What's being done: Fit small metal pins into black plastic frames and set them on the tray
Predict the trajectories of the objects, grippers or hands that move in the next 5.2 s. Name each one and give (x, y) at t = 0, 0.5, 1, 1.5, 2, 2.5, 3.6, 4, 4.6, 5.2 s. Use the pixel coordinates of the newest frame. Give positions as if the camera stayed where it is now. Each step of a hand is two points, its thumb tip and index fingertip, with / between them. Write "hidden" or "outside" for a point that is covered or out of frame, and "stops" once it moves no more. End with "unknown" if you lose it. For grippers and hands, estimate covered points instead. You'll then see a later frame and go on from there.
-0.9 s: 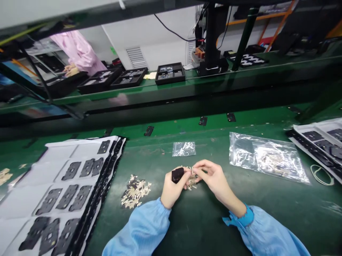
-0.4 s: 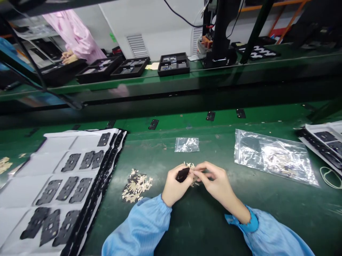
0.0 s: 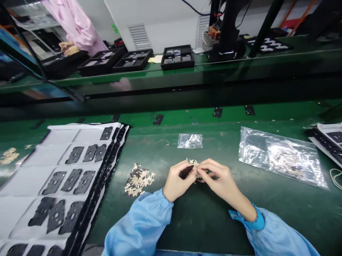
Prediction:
left hand: (195, 170)/(195, 175) (196, 172)/(195, 176) (195, 173)/(195, 177) (194, 172)/(194, 177) (195, 170)/(194, 172) (195, 169)/(197, 169) (191, 168)/(193, 167) (195, 173)/(200, 169) (194, 167)/(196, 168) (193, 168)/(195, 167)
right hand: (200, 171)/(196, 174) (201, 173)/(196, 176) (200, 174)/(196, 177) (200, 171)/(199, 175) (201, 168)/(195, 166) (198, 169)/(198, 170) (201, 165)/(202, 166) (199, 168)/(198, 170) (200, 166)/(199, 166) (199, 168)/(199, 169)

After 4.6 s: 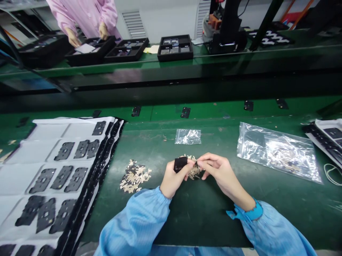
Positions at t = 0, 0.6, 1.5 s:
black plastic frame: (181, 164) (181, 164) (182, 153)
left hand: (193, 163)/(194, 164) (191, 164)/(193, 163) (185, 156)/(181, 148)

